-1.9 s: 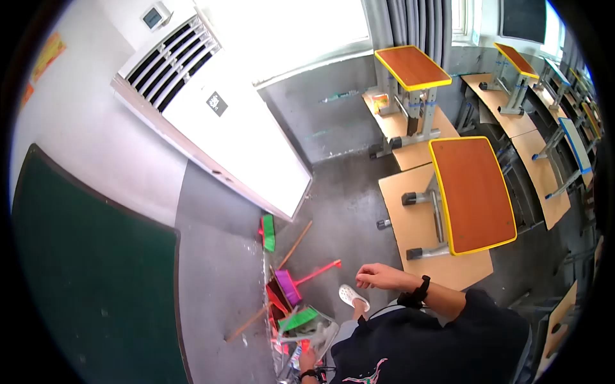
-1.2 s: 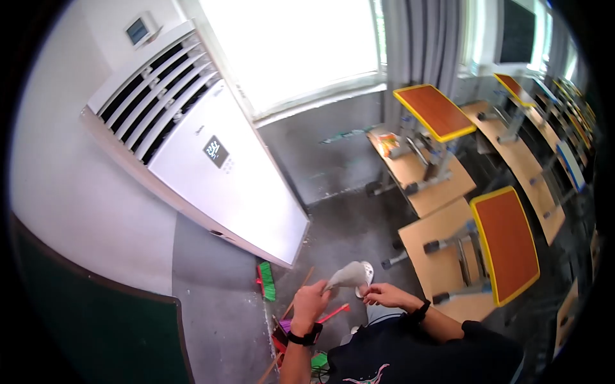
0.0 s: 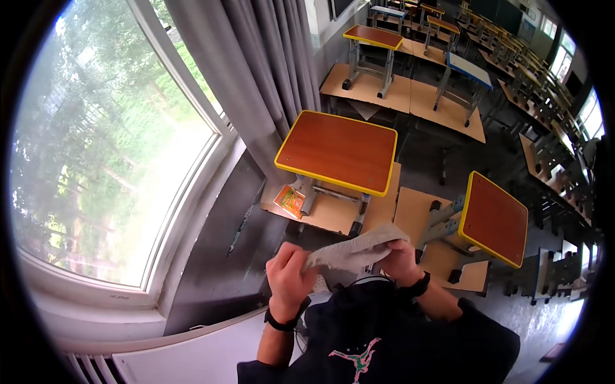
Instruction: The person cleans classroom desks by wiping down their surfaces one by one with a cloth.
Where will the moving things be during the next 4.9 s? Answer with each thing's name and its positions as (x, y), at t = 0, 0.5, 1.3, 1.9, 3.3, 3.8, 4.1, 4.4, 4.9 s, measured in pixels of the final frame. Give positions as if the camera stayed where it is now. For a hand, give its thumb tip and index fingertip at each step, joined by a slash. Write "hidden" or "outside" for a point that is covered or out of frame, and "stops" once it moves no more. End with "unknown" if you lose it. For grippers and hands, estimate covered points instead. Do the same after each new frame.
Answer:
beige-grey cloth: (356, 250) (371, 217) (341, 139) (360, 151) (361, 147) (325, 128) (332, 139) (347, 147) (358, 144)
left hand: (314, 264)/(309, 256) (295, 214)/(297, 205) (305, 149)/(297, 135) (368, 193)/(371, 166) (369, 207)/(376, 159) (311, 169)/(312, 130) (303, 193)/(302, 150) (330, 197)/(338, 157) (349, 194)/(358, 152)
right hand: (388, 247)/(375, 229) (411, 239)/(420, 209) (364, 155)/(364, 140) (377, 187)/(379, 166) (372, 184)/(384, 161) (306, 151)/(319, 129) (303, 174)/(311, 146) (333, 187)/(344, 155) (344, 177)/(368, 151)

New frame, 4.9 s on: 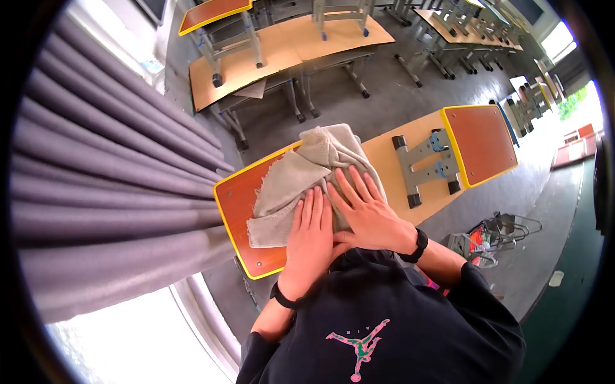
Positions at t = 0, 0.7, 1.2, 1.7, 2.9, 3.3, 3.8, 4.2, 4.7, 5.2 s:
beige-grey cloth: (312, 182) (261, 180) (296, 187) (294, 218) (318, 214) (317, 216) (324, 218) (327, 219) (339, 216) (305, 226)
left hand: (349, 245)/(323, 196) (282, 223)/(246, 183) (338, 250)/(315, 203) (321, 293)/(305, 261) (315, 247)/(297, 240) (317, 244)/(298, 239) (317, 245)/(301, 242) (317, 247)/(302, 242) (335, 246)/(334, 234) (313, 265)/(302, 250)
right hand: (332, 237)/(333, 185) (277, 216)/(262, 176) (338, 233)/(329, 190) (321, 281)/(309, 243) (349, 253)/(336, 235) (356, 253)/(342, 238) (361, 257)/(350, 242) (364, 259)/(353, 244) (359, 260)/(352, 240) (329, 275)/(316, 257)

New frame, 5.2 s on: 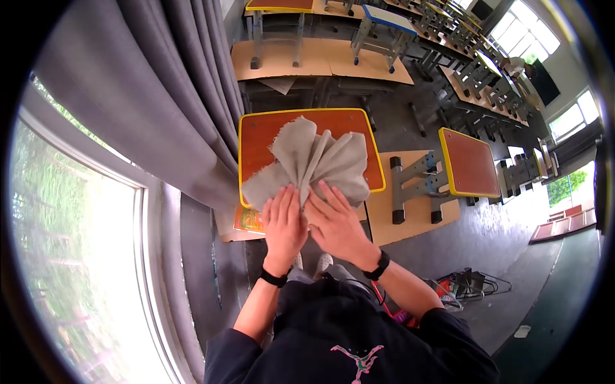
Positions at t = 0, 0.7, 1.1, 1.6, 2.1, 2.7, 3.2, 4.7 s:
beige-grey cloth: (311, 165) (284, 146) (284, 146) (282, 147) (279, 154) (279, 170) (326, 159) (325, 166)
left hand: (303, 213)/(301, 188) (271, 188)/(255, 153) (266, 171)/(253, 143) (266, 171)/(252, 144) (260, 176)/(251, 152) (280, 204)/(265, 184) (341, 202)/(335, 178) (297, 208)/(303, 187)
right hand: (318, 222)/(312, 197) (261, 197)/(262, 168) (262, 182)/(263, 155) (262, 183)/(264, 156) (259, 190)/(262, 162) (287, 213)/(282, 187) (348, 200)/(346, 182) (324, 209)/(320, 196)

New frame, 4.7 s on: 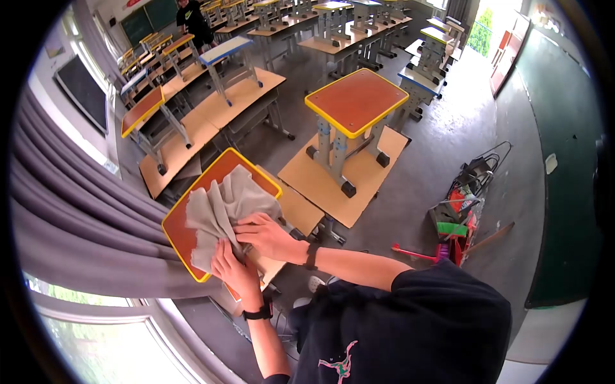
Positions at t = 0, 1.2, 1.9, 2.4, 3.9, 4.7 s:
beige-grey cloth: (227, 213) (384, 232) (409, 134) (362, 93) (363, 95) (350, 99)
left hand: (239, 256)/(225, 240) (364, 244)/(362, 240) (370, 132)/(369, 124) (361, 131)/(352, 125) (381, 126)/(353, 106) (372, 136)/(348, 111)
right hand: (252, 243)/(239, 237) (410, 222)/(402, 215) (442, 118)/(436, 113) (402, 105)/(395, 102) (386, 103)/(379, 86) (361, 119)/(353, 102)

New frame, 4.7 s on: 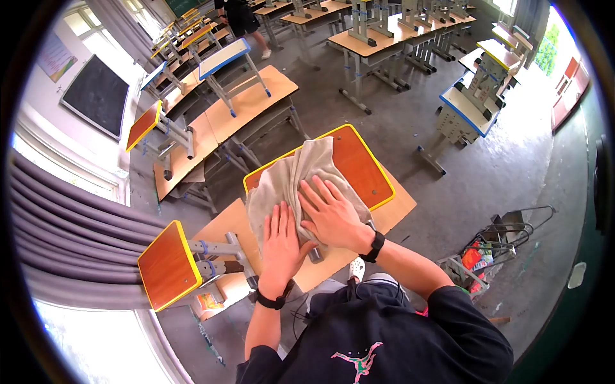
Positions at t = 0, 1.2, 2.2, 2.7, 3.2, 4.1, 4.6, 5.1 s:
beige-grey cloth: (300, 187) (331, 156) (293, 174) (331, 162) (315, 205) (283, 197) (306, 193) (321, 203)
left hand: (315, 244)/(289, 209) (370, 196)/(332, 149) (297, 204)/(267, 170) (366, 206)/(349, 157) (328, 266)/(304, 227) (283, 238)/(265, 208) (331, 220)/(296, 194) (352, 209)/(324, 180)
right hand: (303, 223)/(302, 193) (352, 168)/(349, 142) (293, 180)/(293, 151) (359, 171)/(360, 142) (323, 257)/(323, 223) (283, 228)/(274, 199) (346, 200)/(339, 175) (356, 199)/(353, 171)

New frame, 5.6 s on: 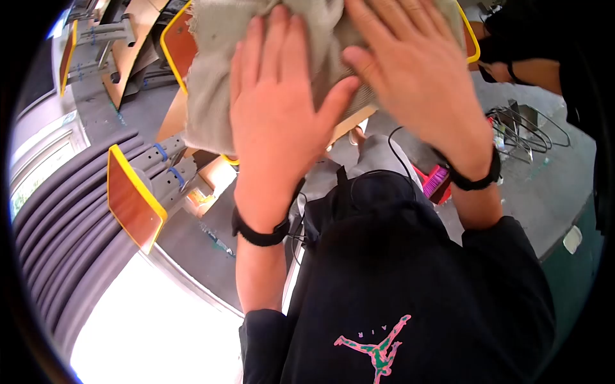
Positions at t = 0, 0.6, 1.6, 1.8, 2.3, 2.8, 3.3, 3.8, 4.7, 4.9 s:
beige-grey cloth: (307, 62) (337, 21) (322, 25) (287, 40) (265, 71) (250, 73) (253, 71) (258, 71) (238, 75) (239, 76)
left hand: (350, 81)/(288, 19) (377, 47)/outside (363, 110)/(348, 55) (329, 125)/(297, 71) (291, 137)/(268, 104) (278, 140)/(257, 115) (284, 140)/(259, 118) (289, 140)/(264, 116) (296, 129)/(262, 114) (295, 130)/(264, 116)
right hand: (356, 50)/outside (410, 38)/outside (388, 105)/(389, 55) (355, 114)/(350, 65) (311, 133)/(309, 97) (301, 123)/(315, 101) (298, 123)/(312, 108) (296, 126)/(312, 116) (295, 125)/(298, 105) (297, 125)/(297, 105)

